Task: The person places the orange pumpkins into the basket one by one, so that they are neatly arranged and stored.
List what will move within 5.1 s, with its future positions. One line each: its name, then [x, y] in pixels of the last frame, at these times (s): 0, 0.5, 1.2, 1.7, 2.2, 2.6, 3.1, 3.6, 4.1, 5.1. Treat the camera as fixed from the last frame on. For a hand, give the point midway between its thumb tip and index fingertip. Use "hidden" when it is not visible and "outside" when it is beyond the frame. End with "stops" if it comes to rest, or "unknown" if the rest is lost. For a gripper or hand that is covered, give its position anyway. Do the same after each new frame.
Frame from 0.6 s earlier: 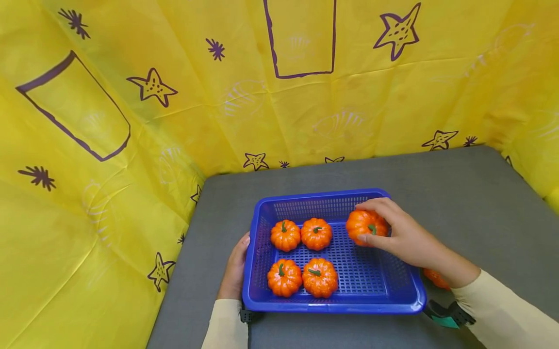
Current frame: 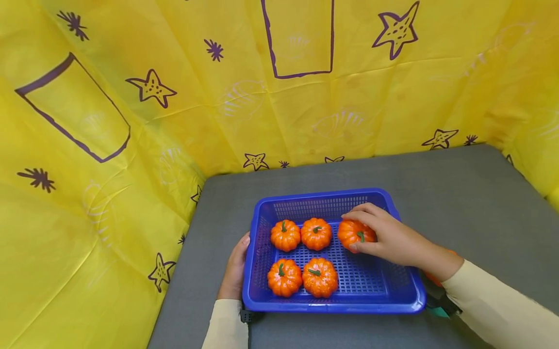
right hand: [344, 235] [341, 232] [342, 236] [342, 230] [344, 222] [353, 209] [371, 194] [377, 193] [402, 190] [433, 218]

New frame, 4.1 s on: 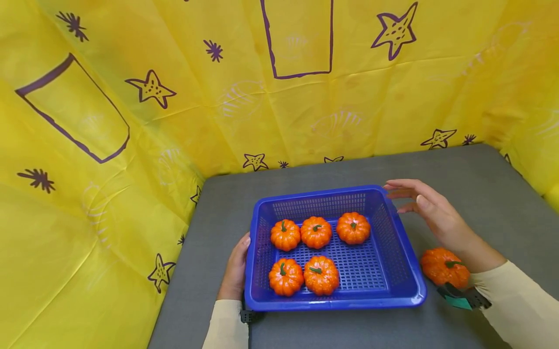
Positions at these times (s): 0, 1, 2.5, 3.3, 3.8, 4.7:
small orange pumpkin: [445, 268] [445, 268] [443, 269] [447, 254] [439, 248] [398, 249]
right hand: [401, 189] [432, 217] [434, 257] [441, 244] [434, 238] [390, 243]

